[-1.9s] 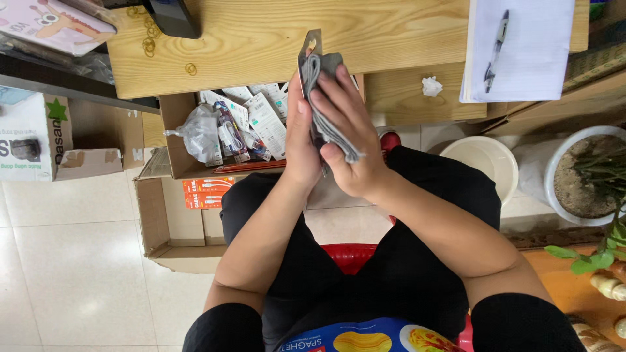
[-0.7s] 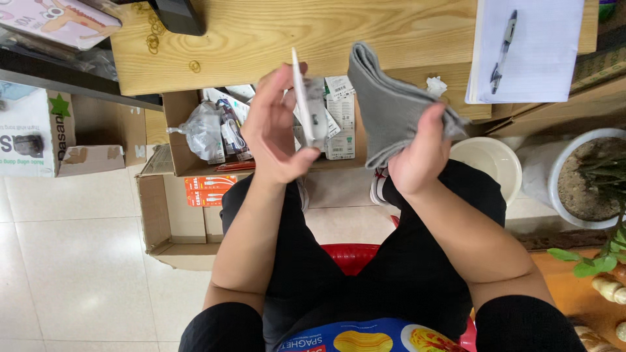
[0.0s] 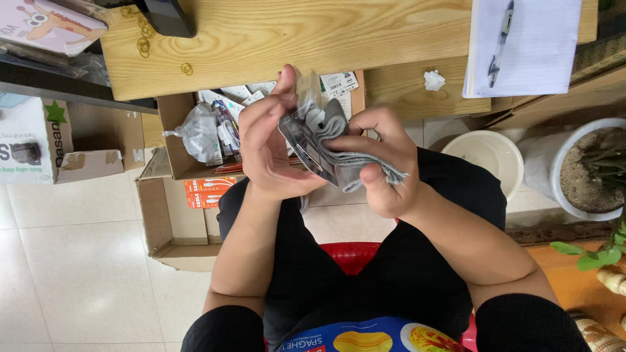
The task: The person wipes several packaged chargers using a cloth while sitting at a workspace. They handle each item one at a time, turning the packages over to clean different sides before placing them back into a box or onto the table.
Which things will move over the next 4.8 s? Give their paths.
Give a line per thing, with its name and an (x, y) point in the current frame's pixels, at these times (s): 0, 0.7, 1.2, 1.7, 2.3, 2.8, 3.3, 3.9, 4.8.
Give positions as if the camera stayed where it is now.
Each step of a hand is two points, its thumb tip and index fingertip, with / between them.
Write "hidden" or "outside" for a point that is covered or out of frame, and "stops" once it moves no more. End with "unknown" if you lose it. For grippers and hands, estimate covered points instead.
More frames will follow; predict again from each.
gray cleaning cloth: (342, 147) (368, 137) (351, 107) (335, 111) (350, 110) (323, 119) (352, 138) (351, 128) (327, 132)
packaged white charger: (308, 137) (286, 116) (324, 134) (287, 110) (256, 97) (260, 97) (281, 99) (273, 103) (271, 89)
left hand: (336, 179)/(280, 116) (310, 160)/(243, 88) (345, 176)/(295, 93) (281, 152)/(246, 68) (221, 132)/(202, 57) (231, 127)/(218, 60) (304, 152)/(242, 59) (286, 159)/(228, 60) (250, 117)/(252, 59)
right hand: (372, 175)/(331, 145) (407, 107)/(360, 112) (368, 136)/(339, 79) (338, 148)/(332, 91) (362, 120)/(338, 91) (341, 160)/(312, 131) (374, 145)/(334, 127) (361, 119)/(333, 113) (342, 145)/(315, 132)

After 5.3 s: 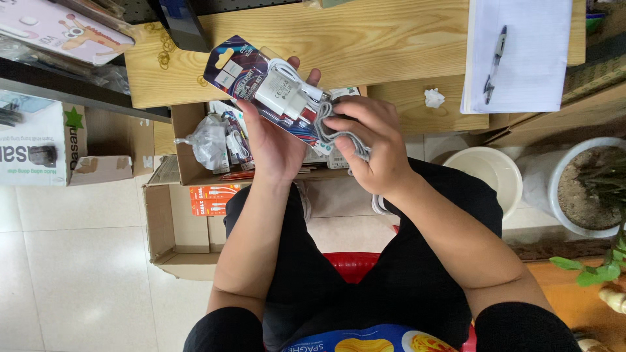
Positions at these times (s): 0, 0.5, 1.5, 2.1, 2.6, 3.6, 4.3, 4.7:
gray cleaning cloth: (337, 132) (373, 108) (298, 158) (352, 129) (349, 110) (306, 143) (298, 147) (326, 146)
packaged white charger: (279, 94) (315, 108) (265, 95) (252, 92) (309, 106) (242, 97) (240, 91) (245, 91)
left hand: (242, 106)/(277, 65) (287, 108)/(305, 99) (231, 101)/(273, 67) (211, 98)/(256, 55) (278, 95)/(310, 86) (208, 94)/(232, 76) (206, 100)/(245, 59) (213, 103)/(245, 66)
right hand: (341, 139)/(329, 128) (401, 96)/(376, 81) (293, 209)/(278, 178) (378, 119)/(372, 127) (360, 134)/(338, 89) (311, 171)/(293, 139) (304, 197)/(288, 163) (338, 165)/(330, 169)

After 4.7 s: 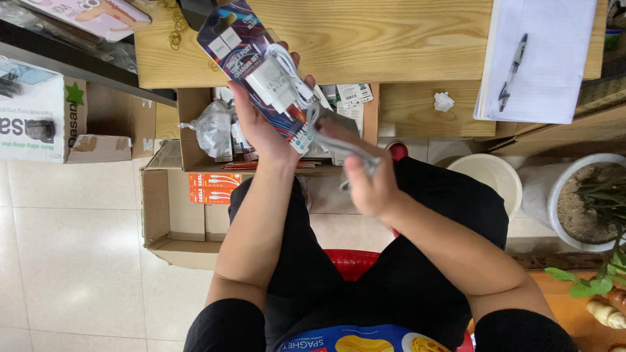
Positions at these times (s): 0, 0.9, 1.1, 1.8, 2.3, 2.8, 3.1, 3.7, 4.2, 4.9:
gray cleaning cloth: (342, 142) (404, 126) (407, 121) (306, 152) (336, 136) (378, 99) (404, 96) (389, 109) (371, 116) (355, 111)
packaged white charger: (264, 78) (343, 88) (344, 87) (268, 86) (258, 88) (354, 154) (356, 140) (340, 116) (343, 98) (362, 79)
left hand: (231, 89)/(265, 53) (363, 114)/(319, 64) (365, 112)/(317, 65) (229, 84)/(274, 56) (215, 83)/(264, 49) (347, 114)/(364, 87) (337, 119)/(358, 94) (306, 87)/(327, 77) (347, 99)/(324, 65) (328, 92)/(359, 99)
right hand: (354, 162)/(344, 165) (462, 125)/(399, 95) (464, 112)/(404, 89) (313, 200)/(292, 174) (338, 137)/(330, 139) (392, 164)/(356, 109) (417, 122)/(385, 87) (383, 100)/(373, 110) (375, 110)/(355, 118) (316, 172)/(322, 118)

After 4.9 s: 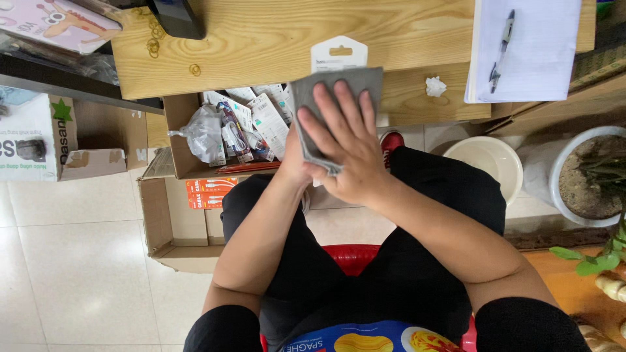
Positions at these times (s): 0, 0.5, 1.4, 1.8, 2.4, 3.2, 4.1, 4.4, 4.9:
gray cleaning cloth: (333, 108) (397, 48) (344, 104) (389, 68) (297, 146) (389, 61) (305, 132) (293, 144) (321, 116)
packaged white charger: (337, 73) (366, 132) (346, 69) (361, 145) (282, 81) (358, 137) (281, 75) (268, 78) (313, 67)
left hand: (303, 90)/(338, 94) (348, 115)/(362, 128) (335, 110)/(345, 104) (356, 123)/(372, 130) (272, 75)/(305, 65) (348, 114)/(369, 124) (269, 77)/(305, 73) (260, 72)/(292, 71) (289, 88)/(320, 93)
right hand: (300, 173)/(299, 117) (419, 60)/(399, 34) (319, 162)/(314, 106) (392, 83)/(382, 37) (288, 206)/(266, 159) (393, 71)/(389, 19) (287, 194)/(273, 141) (284, 209)/(269, 157) (301, 164)/(298, 108)

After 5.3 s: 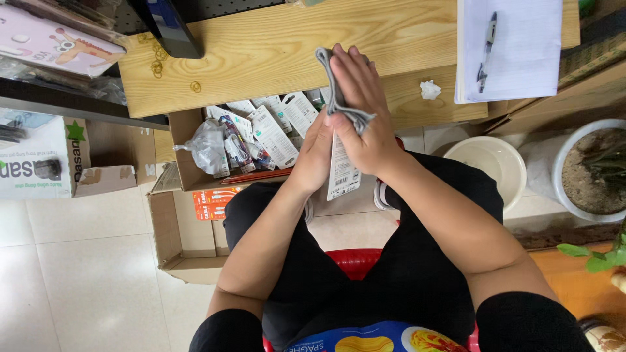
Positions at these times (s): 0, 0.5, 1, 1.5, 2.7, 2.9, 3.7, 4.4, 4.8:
gray cleaning cloth: (337, 93) (379, 75) (300, 130) (299, 134) (324, 101) (343, 102) (332, 84) (365, 84) (371, 87)
packaged white charger: (342, 156) (339, 123) (282, 81) (276, 84) (321, 129) (286, 103) (336, 154) (310, 97) (325, 90)
left hand: (332, 120)/(352, 107) (313, 112)/(347, 106) (265, 88)/(301, 72) (279, 90)/(305, 70) (295, 103)/(322, 97) (286, 101)/(313, 91) (328, 123)/(347, 111) (312, 106)/(306, 91) (338, 118)/(311, 89)
right hand: (335, 116)/(335, 66) (402, 56)/(388, 60) (294, 190)/(272, 141) (289, 185)/(272, 141) (331, 124)/(314, 91) (371, 106)/(346, 100) (338, 120)/(327, 72) (407, 49)/(371, 57) (409, 52)/(360, 53)

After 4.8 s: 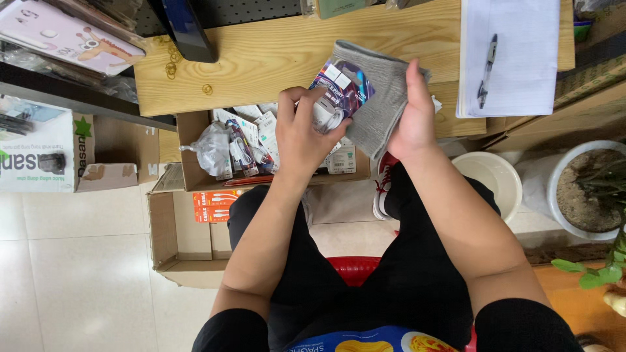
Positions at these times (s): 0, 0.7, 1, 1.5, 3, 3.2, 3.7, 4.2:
gray cleaning cloth: (379, 96) (405, 75) (400, 80) (394, 86) (392, 80) (393, 82) (393, 93) (387, 110)
packaged white charger: (337, 96) (298, 60) (291, 56) (270, 56) (257, 65) stops
packaged white charger: (267, 135) (267, 135) (267, 135) (267, 135) (310, 136) (340, 137) (348, 80) (322, 76)
left hand: (346, 124)/(322, 95) (308, 72)/(292, 61) (306, 58)/(283, 49) (280, 84)/(275, 58) (311, 126)/(313, 140) (317, 132)/(336, 144) (306, 103)/(347, 90) (313, 109)/(335, 97)
right hand: (418, 65)/(371, 64) (461, 44)/(422, 50) (450, 46)/(415, 53) (441, 52)/(413, 58) (434, 48)/(410, 49) (433, 46)/(411, 47) (410, 55)/(408, 62) (397, 63)/(394, 65)

